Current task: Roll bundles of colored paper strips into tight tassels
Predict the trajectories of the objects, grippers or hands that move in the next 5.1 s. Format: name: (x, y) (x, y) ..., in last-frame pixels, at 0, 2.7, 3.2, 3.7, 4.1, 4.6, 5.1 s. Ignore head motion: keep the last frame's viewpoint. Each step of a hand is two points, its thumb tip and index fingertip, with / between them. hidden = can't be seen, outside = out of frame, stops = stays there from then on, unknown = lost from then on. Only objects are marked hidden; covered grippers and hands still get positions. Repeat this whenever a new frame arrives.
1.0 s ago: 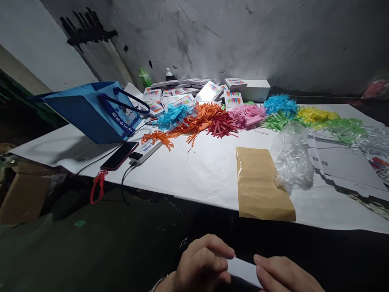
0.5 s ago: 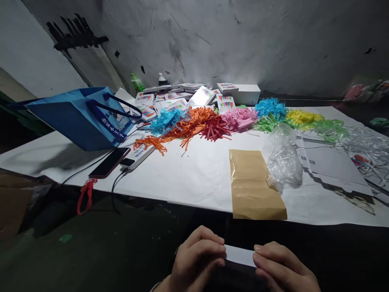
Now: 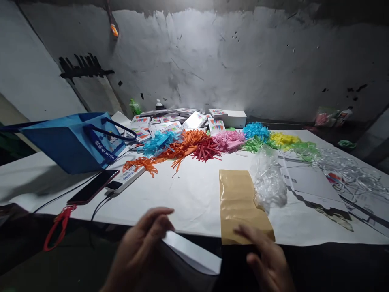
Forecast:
white printed cardboard box: (187, 264) (156, 239) (156, 239) (156, 239) (185, 250) (205, 282) (209, 277)
glossy tan paper sheet: (241, 206) hidden hidden (224, 226) (221, 201) (224, 205) (224, 205)

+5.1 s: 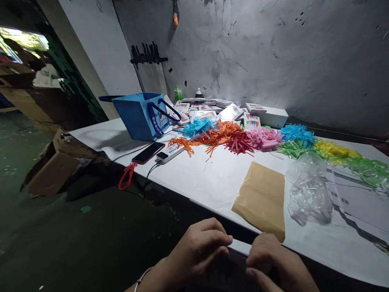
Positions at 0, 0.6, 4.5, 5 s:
light green paper strip bundle: (368, 170) (368, 170) (368, 170) (346, 158)
left hand: (227, 252)/(234, 247) (231, 245)/(237, 241) unknown

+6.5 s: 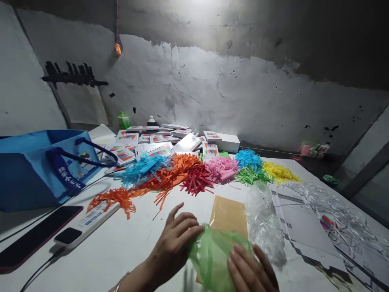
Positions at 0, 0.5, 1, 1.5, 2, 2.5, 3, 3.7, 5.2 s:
light green paper strip bundle: (218, 255) (192, 276) (196, 285) (190, 281) (190, 269) (191, 266) (189, 274) (191, 275) (190, 286)
left hand: (190, 233)/(204, 233) outside outside outside/(184, 282) (181, 272)/(183, 279) (176, 269)/(181, 269) (183, 291)/outside (178, 277)/(177, 289) outside
right hand: (232, 272)/(220, 264) outside/(191, 291) outside/(223, 285) outside (207, 272)/(206, 267) outside/(190, 291) outside (210, 273)/(210, 284) outside

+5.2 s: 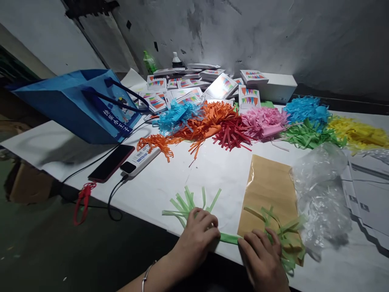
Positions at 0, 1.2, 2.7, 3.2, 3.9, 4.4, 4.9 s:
light green paper strip bundle: (229, 238) (227, 252) hidden (337, 226) (340, 228) (364, 223) (350, 231)
clear plastic bag: (322, 198) (322, 198) (322, 198) (309, 183) (315, 189) (337, 195) (337, 195)
left hand: (212, 231)/(218, 236) (218, 245)/(220, 251) (332, 208)/(335, 212) (286, 168)/(283, 172) (310, 181)/(307, 182) (320, 185)/(319, 186) (372, 235)/(329, 223)
right hand: (246, 246)/(239, 243) (240, 262)/(232, 254) unknown

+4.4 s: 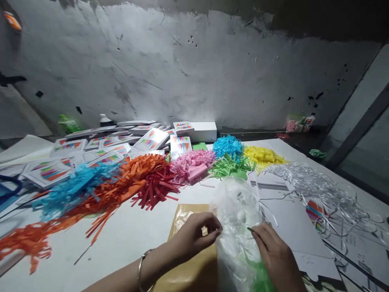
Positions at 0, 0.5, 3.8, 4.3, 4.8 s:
light green paper strip bundle: (259, 261) outside hidden (126, 205) (165, 209)
left hand: (218, 232)/(219, 233) outside unknown
right hand: (254, 237)/(250, 233) outside unknown

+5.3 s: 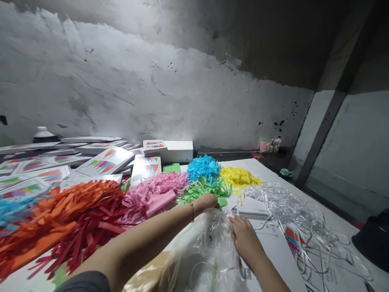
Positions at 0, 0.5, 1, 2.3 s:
green paper strip bundle: (205, 191) (192, 180) hidden hidden
left hand: (222, 204)/(222, 201) (185, 160)/(186, 163) unknown

